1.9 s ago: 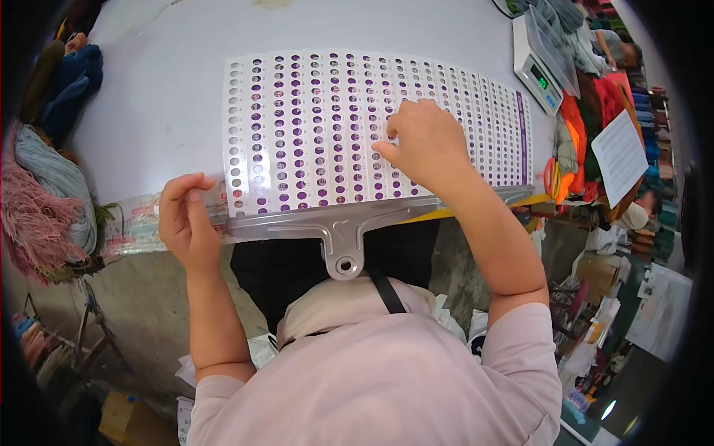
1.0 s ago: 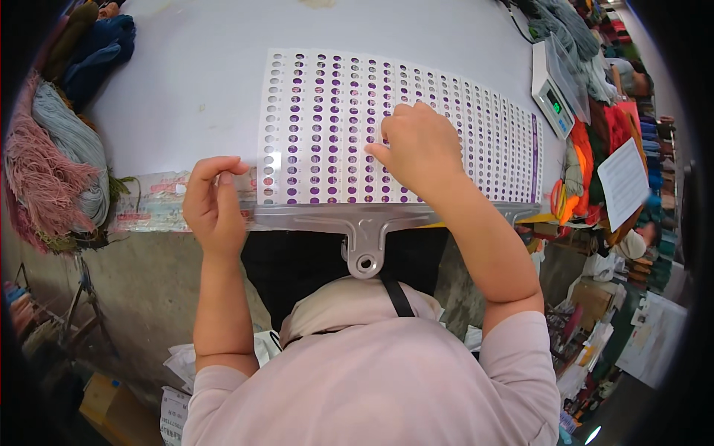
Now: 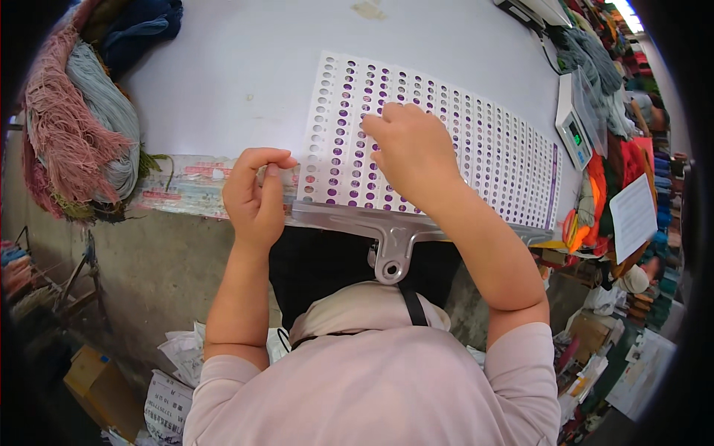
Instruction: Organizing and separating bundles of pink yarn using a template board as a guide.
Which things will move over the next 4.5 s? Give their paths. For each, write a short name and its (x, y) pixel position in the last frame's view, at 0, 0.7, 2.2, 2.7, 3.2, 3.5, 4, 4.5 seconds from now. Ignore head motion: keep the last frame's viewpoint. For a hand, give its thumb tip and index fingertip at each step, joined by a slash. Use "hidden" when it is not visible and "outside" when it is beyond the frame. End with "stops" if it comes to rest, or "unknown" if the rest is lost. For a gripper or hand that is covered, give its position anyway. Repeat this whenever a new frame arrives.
white and purple perforated card strip: (553, 185) (553, 185) (575, 198) (494, 279) (449, 206) (444, 202) hidden hidden
right hand: (380, 150)/(384, 136) (344, 150)/(369, 140) (559, 201)/(562, 199) (482, 282)/(486, 280) (444, 204)/(439, 203) (451, 198)/(451, 194) (538, 285)/(536, 279) (589, 436)/(590, 442)

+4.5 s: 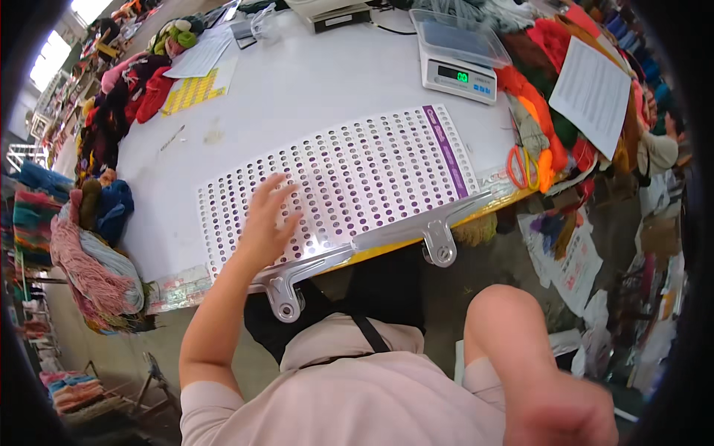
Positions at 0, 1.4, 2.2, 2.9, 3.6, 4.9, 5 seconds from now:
large pink yarn skein: (89, 273) (31, 289) (250, 260) (224, 263) (144, 318) (177, 300) (175, 302)
left hand: (295, 217)/(294, 190) (57, 305)/(51, 298) (240, 270)/(225, 228) (263, 248)/(257, 229) (99, 384)/(91, 359) (133, 295)/(154, 271) (133, 297)/(151, 274)

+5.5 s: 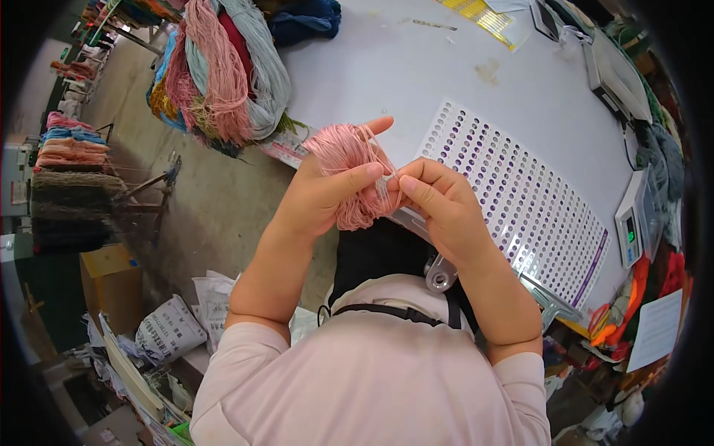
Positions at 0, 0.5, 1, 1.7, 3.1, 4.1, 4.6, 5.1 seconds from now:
large pink yarn skein: (350, 167) (351, 161) (353, 168) (355, 161) (350, 159) (350, 157) (353, 169) (354, 182)
thin bunch of pink yarn strands: hidden hidden hidden hidden hidden hidden (402, 149) (398, 164)
left hand: (376, 166)/(383, 126) (379, 162)/(385, 123) (360, 144)/(389, 131) (386, 157)/(390, 128) (382, 159)/(389, 127) (387, 159)/(391, 128) (349, 131)/(391, 128) (341, 135)/(403, 140)
right hand: (408, 179)/(392, 187) (411, 182)/(392, 180) (408, 168)/(400, 166) (407, 176)/(399, 183) (416, 181)/(409, 171) (414, 181)/(408, 161) (406, 172)/(402, 166) (387, 195)/(388, 192)

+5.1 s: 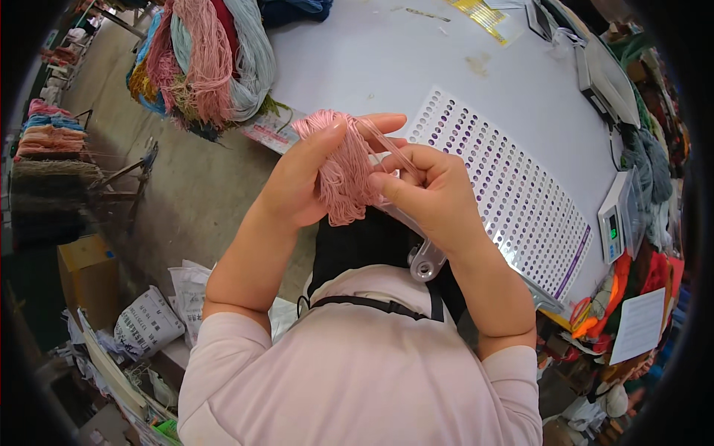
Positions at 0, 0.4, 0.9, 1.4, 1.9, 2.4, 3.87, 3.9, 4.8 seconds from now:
large pink yarn skein: (344, 165) (329, 152) (292, 174) (189, 171) (313, 105) (381, 108) (358, 100) (343, 94) (400, 105)
thin bunch of pink yarn strands: (390, 147) (382, 146) (417, 134) (613, 275) (539, 185) (519, 159) (428, 86) (419, 80) (387, 32)
left hand: (333, 113)/(395, 124) (357, 158)/(380, 123) (252, 184)/(296, 161) (98, 163)/(102, 134) (403, 82)/(413, 87) (432, 96)/(437, 102) (399, 52)/(389, 56) (386, 37)/(376, 42) (410, 37)/(457, 72)
right hand: (378, 179)/(378, 177) (382, 176)/(382, 182) (501, 134)/(473, 128) unknown

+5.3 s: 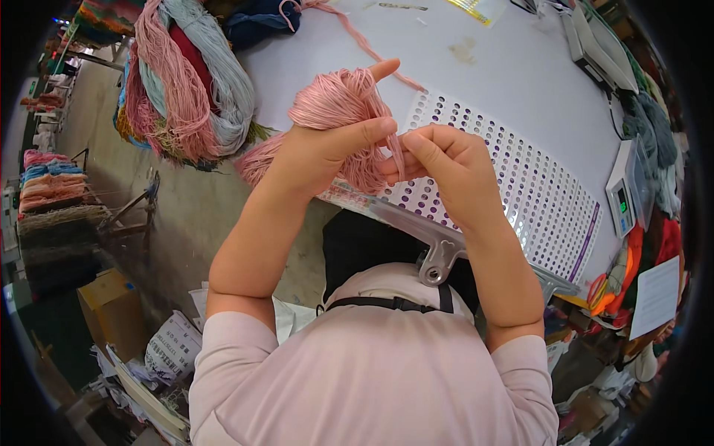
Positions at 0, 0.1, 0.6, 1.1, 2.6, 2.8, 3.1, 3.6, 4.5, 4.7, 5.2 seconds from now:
large pink yarn skein: (340, 111) (337, 111) (333, 112) (333, 114) (332, 109) (336, 109) (346, 117) (268, 143) (332, 101) (330, 102) (339, 100)
thin bunch of pink yarn strands: hidden hidden hidden hidden (401, 121) (405, 119) (404, 121) (511, 132) (532, 132) (527, 132) (523, 133)
left hand: (388, 122)/(385, 72) (388, 124)/(381, 69) (383, 131)/(378, 69) (387, 142)/(390, 118) (390, 133)/(389, 68) (382, 115)/(394, 71) (373, 89)/(404, 79) (166, 126)/(190, 80) (420, 91)/(424, 90) (426, 94)/(430, 97) (434, 93)/(431, 101)
right hand: (411, 137)/(393, 150) (407, 142)/(393, 152) (407, 151)/(404, 152) (405, 157)/(404, 156) (420, 149)/(414, 149) (423, 148)/(417, 142) (399, 143)/(396, 134) (600, 169)/(584, 151) (450, 101)/(443, 106) (445, 102)/(442, 110) (445, 115)/(445, 103)

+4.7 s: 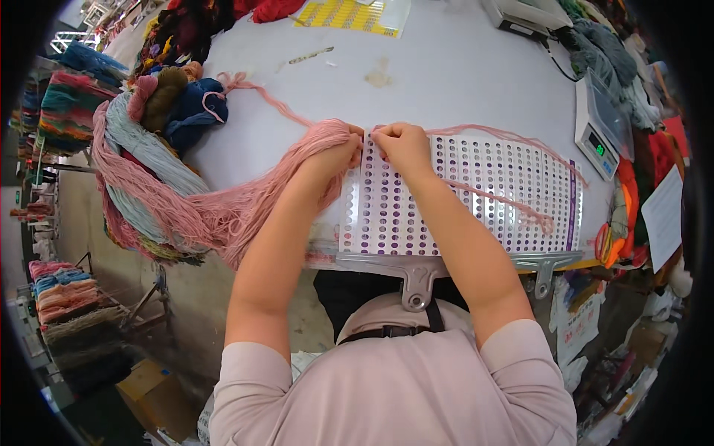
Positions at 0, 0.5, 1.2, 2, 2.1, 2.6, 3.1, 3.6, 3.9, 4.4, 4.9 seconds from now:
large pink yarn skein: (273, 178) (281, 172) (255, 182) (282, 173) (283, 167) (227, 181) (208, 148) (252, 177) (252, 168) (266, 164) (268, 163)
thin bunch of pink yarn strands: (469, 128) (464, 132) (439, 130) (450, 130) (437, 129) (287, 122) (273, 86) (312, 91) stops
left hand: (354, 137)/(361, 137) (363, 132)/(364, 140) (302, 113)/(309, 108) (367, 143)/(368, 108) (372, 134)/(369, 104) (204, 94)/(212, 89) (153, 6)/outside (304, 121)/(315, 117) (322, 142)/(330, 139) (355, 172)/(358, 164) (358, 174)/(360, 166)
right hand: (376, 135)/(378, 144) (379, 150)/(377, 137) (383, 127)/(373, 116) (388, 135)/(386, 129) (390, 156)/(387, 146) (384, 152)/(382, 137) (384, 149)/(377, 129) (359, 140)/(372, 140) (363, 143)/(371, 148) (368, 145)/(373, 148) (371, 142)/(376, 143)

